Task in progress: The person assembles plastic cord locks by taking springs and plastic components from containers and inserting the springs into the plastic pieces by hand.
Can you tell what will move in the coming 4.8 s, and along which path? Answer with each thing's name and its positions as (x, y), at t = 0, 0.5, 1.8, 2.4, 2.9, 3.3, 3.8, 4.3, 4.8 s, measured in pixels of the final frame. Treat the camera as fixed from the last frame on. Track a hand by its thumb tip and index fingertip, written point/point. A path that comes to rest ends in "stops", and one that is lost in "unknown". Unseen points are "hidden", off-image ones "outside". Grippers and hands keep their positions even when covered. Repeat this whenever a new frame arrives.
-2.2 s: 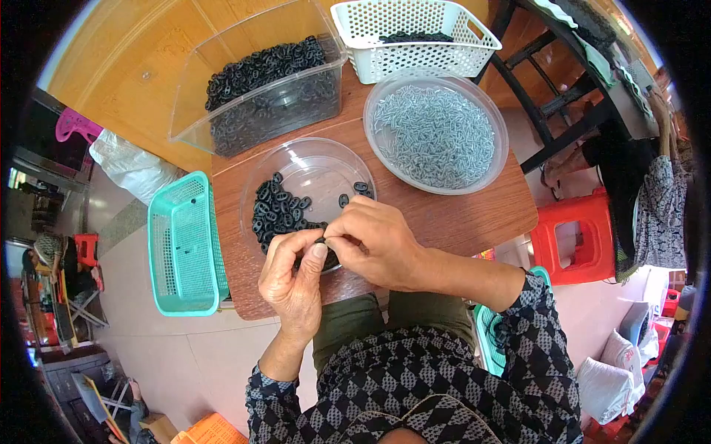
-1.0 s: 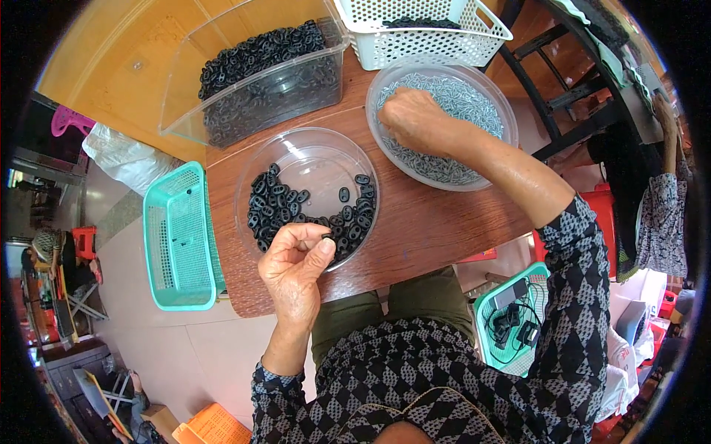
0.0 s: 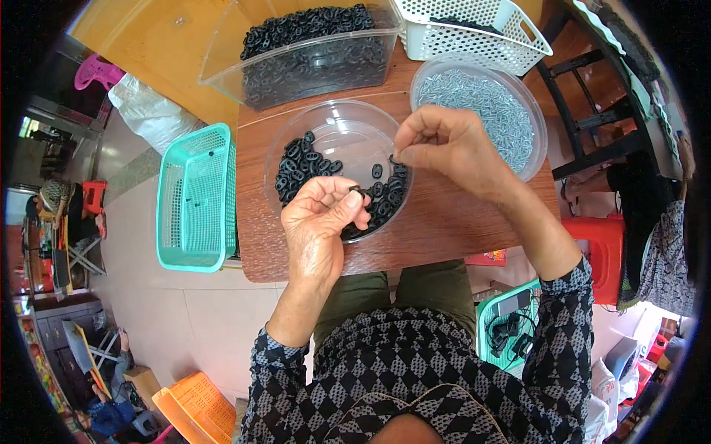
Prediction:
small metal spring: (394, 155) (362, 190) (362, 192) (363, 192) (365, 191) (365, 191) (365, 191) (364, 197) (359, 187)
left hand: (356, 193)/(352, 190) (350, 198)/(345, 184) (354, 202)/(347, 187) (355, 203)/(349, 188) (357, 204)/(351, 190) (358, 204)/(351, 189) (359, 204)/(354, 189) (362, 211)/(357, 201) (351, 196)/(346, 184)
right hand: (403, 156)/(399, 147) (375, 187)/(372, 174) (370, 195)/(367, 179) (373, 192)/(370, 181) unknown

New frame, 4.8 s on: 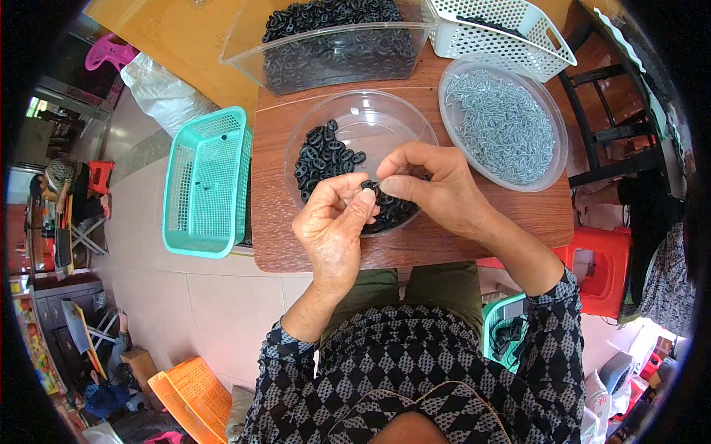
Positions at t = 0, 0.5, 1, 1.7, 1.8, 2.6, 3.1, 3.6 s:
black plastic cord lock plunger: (369, 185) (370, 187) (340, 170) (346, 176) (348, 175) (343, 158) (356, 169) (368, 178)
small metal spring: (377, 183) (374, 183) (346, 166) (351, 169) (351, 169) (347, 151) (358, 161) (370, 171)
black oval cord lock housing: hidden hidden (380, 160) (380, 160) (380, 160) (371, 172) (382, 161) (380, 158)
left hand: (368, 192)/(363, 180) (372, 195)/(367, 182) (339, 177)/(336, 161) (343, 180)/(340, 167) (344, 179)/(342, 166) (341, 161)/(337, 149) (349, 172)/(347, 160) (363, 181)/(358, 167)
right hand: (386, 187)/(386, 180) (380, 188)/(390, 193) (415, 139)/(412, 132) (398, 161)/(392, 154) (388, 165)/(384, 156) (380, 189)/(367, 168) (387, 169)/(381, 157) (390, 153)/(379, 150)

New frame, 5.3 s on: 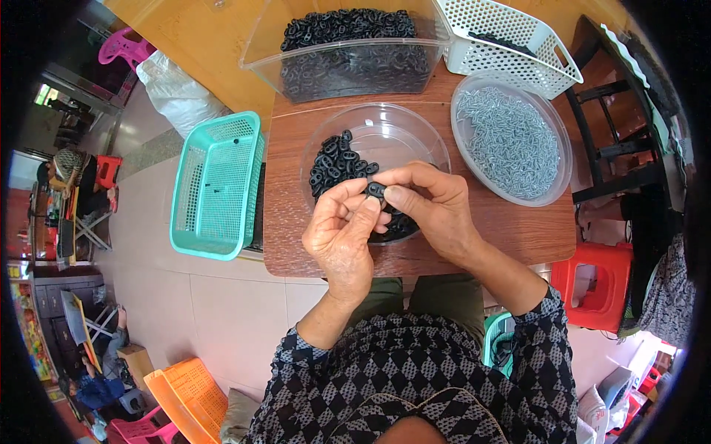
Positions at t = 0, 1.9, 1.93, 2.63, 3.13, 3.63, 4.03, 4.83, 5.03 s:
black plastic cord lock plunger: (374, 199) (377, 200) (377, 200) (377, 208) (376, 216) hidden hidden hidden hidden
black oval cord lock housing: (377, 191) (383, 195) (383, 196) (383, 205) (382, 213) (384, 216) hidden hidden hidden
left hand: (372, 199)/(362, 182) (372, 199)/(371, 183) (372, 200)/(371, 183) (372, 214)/(370, 191) (371, 222)/(369, 200) (368, 219)/(373, 204) (338, 178)/(339, 162) (363, 170)/(368, 160) (365, 169)/(370, 162)
right hand: (390, 195)/(382, 185) (387, 214)/(390, 185) (387, 215)/(390, 187) (382, 227)/(387, 202) (381, 233)/(391, 209) (381, 233)/(393, 215) (470, 84)/(470, 72) (493, 102)/(490, 94) (490, 125)/(487, 119)

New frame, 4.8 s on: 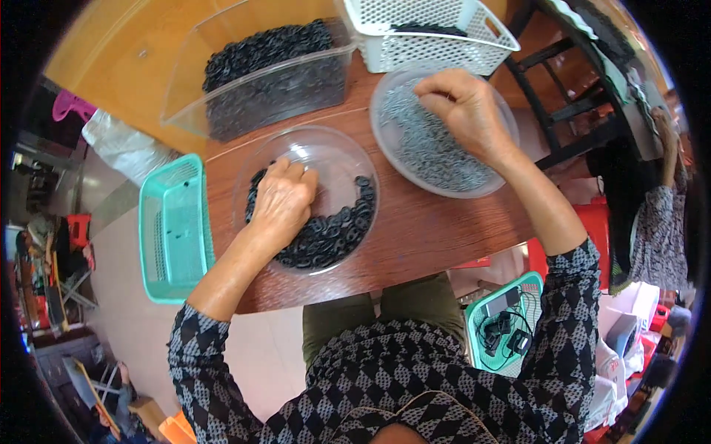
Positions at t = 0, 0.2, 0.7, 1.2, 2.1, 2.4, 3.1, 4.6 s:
left hand: (307, 198)/(308, 187) (308, 196)/(311, 189) (324, 213)/(326, 204) (320, 207)/(325, 194) (323, 208)/(328, 198) (322, 207)/(327, 198) (325, 208)/(328, 195) (327, 212)/(320, 192)
right hand: (428, 98)/(423, 90) (431, 121)/(426, 116) (403, 121)/(404, 118) (404, 123)/(405, 121) (407, 127)/(413, 126) (411, 136)/(418, 137) (412, 119)/(415, 117) (417, 122)/(416, 120)

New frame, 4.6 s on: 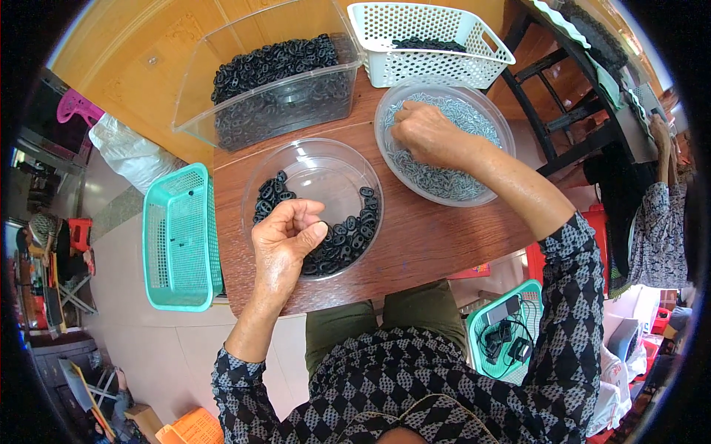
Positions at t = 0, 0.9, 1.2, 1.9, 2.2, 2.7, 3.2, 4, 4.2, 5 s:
black oval cord lock piece: hidden hidden hidden (316, 202) (331, 197) (331, 210) (323, 218) (311, 188) (313, 189) hidden
small metal spring: hidden hidden hidden (356, 162) (334, 184) (334, 190) (330, 196) (308, 174) (310, 175) (375, 162)
left hand: (326, 228)/(319, 209) (325, 223)/(317, 208) (322, 220)/(314, 206) (305, 195)/(309, 192) (315, 185)/(321, 186) (326, 186)/(326, 195) (322, 194)/(324, 200) (298, 170)/(306, 172) (294, 169)/(304, 171) (345, 206)/(339, 192)
right hand: (409, 142)/(408, 140) (405, 134)/(404, 135) (402, 139)/(403, 137) (368, 161)/(369, 162) (345, 188)/(346, 188) (345, 192)/(350, 187) (345, 193)/(344, 190) (320, 176)/(325, 177) (322, 174)/(326, 178) (381, 162)/(381, 159)

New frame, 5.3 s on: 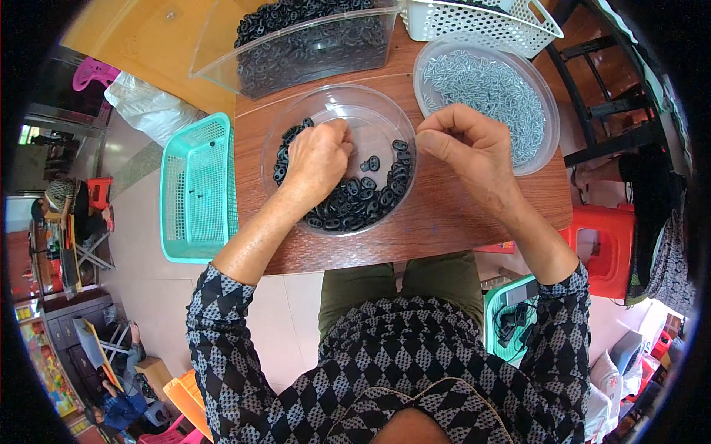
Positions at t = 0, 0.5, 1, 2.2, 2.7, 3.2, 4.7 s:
small metal spring: (416, 139) (411, 144) (412, 149) (362, 123) (353, 131) (346, 136) (344, 163)
black plastic cord lock plunger: hidden hidden hidden (357, 132) (347, 134) (341, 141) (336, 165)
left hand: (350, 149)/(345, 146) (362, 168)/(365, 147) (362, 162)/(370, 156) (366, 141)/(344, 114) (345, 138)/(338, 130) (341, 148)/(333, 135) (331, 167)/(333, 162)
right hand: (422, 140)/(423, 136) (419, 146)/(420, 143) (421, 152)/(421, 148) (370, 123)/(374, 117) (362, 133)/(365, 127) (361, 134)/(361, 138) (352, 165)/(353, 164)

